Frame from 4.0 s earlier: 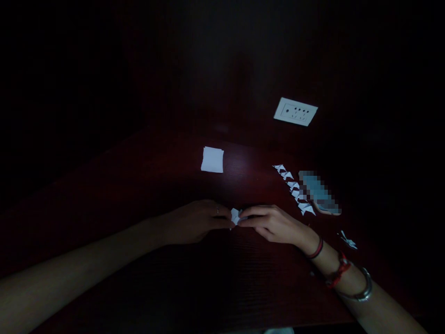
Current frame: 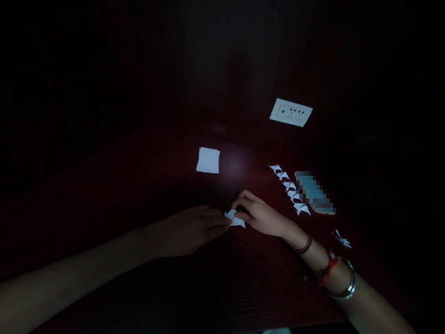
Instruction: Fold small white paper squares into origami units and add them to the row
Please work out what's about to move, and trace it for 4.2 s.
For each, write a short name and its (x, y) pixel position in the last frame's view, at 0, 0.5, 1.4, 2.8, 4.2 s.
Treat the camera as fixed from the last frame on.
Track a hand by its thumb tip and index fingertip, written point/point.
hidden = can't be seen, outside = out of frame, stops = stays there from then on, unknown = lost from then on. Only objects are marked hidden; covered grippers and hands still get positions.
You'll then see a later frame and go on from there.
right hand: (237, 215)/(231, 210) (238, 215)/(236, 213) (239, 217)/(234, 217) (247, 223)/(234, 228) (248, 224)/(240, 221)

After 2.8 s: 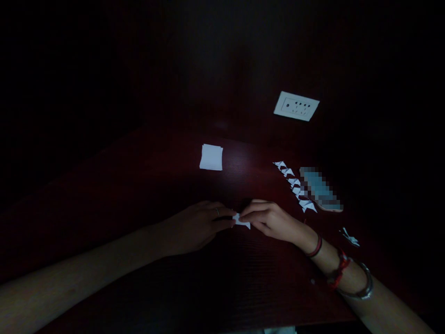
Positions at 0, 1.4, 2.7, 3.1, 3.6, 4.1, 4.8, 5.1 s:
right hand: (250, 220)/(237, 225) (252, 221)/(243, 218) (255, 218)/(240, 218) (251, 218)/(239, 218) (256, 220)/(243, 220) (260, 218)/(249, 221) (252, 223)/(238, 223) (256, 224)/(244, 224)

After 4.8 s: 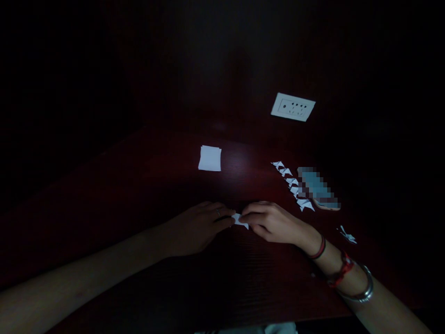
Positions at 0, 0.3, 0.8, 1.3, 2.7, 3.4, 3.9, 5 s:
right hand: (252, 224)/(238, 224) (257, 224)/(244, 226) (254, 224)/(242, 221) (257, 220)/(248, 219) (250, 217)/(244, 206) (249, 221)/(241, 209) (248, 216)/(240, 208) (251, 212)/(240, 210)

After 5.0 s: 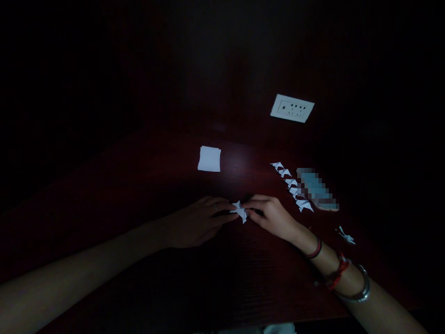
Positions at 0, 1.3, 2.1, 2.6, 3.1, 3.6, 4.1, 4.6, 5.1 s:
left hand: (219, 227)/(241, 218) (220, 226)/(240, 213) (221, 227)/(243, 214) (218, 227)/(241, 218) (220, 225)/(244, 214) (231, 215)/(235, 210) (235, 216)/(234, 215) (233, 213)/(238, 213) (226, 218)/(240, 217)
right hand: (249, 212)/(238, 209) (247, 218)/(239, 215) (247, 214)/(240, 215) (248, 215)/(238, 212) (247, 216)/(240, 214) (246, 217)/(239, 214) (246, 217)/(237, 216) (248, 222)/(241, 222) (249, 224)/(238, 218)

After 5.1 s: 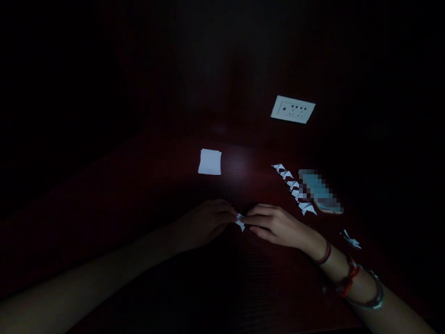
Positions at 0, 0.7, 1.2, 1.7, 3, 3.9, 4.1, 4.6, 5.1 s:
left hand: (228, 224)/(243, 222) (218, 224)/(242, 224) (221, 226)/(243, 222) (220, 228)/(241, 222) (217, 221)/(237, 221) (225, 228)/(243, 226) (225, 227)/(243, 224) (225, 225)/(243, 219) (232, 223)/(243, 217)
right hand: (253, 230)/(241, 223) (253, 231)/(241, 225) (252, 234)/(240, 225) (256, 235)/(243, 233) (255, 227)/(239, 220) (252, 224)/(240, 218) (254, 224)/(242, 221) (257, 225)/(247, 226) (247, 231)/(242, 216)

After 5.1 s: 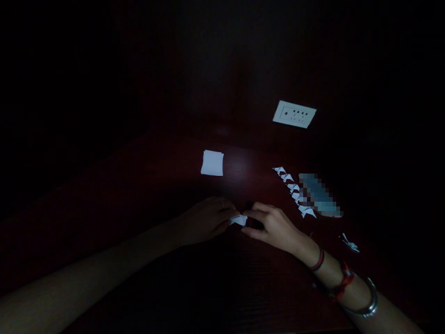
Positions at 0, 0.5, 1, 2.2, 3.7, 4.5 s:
white paper origami star: (238, 220) (238, 219) (248, 214) (316, 224) stops
left hand: (231, 222)/(242, 217) (233, 223)/(239, 216) (235, 220)/(242, 205) (305, 223)/(308, 212) (299, 213)/(305, 211) (285, 183)/(288, 174)
right hand: (245, 231)/(241, 216) (244, 227)/(240, 212) (255, 220)/(250, 210) (323, 229)/(314, 218) (346, 211)/(332, 200) (322, 184)/(314, 168)

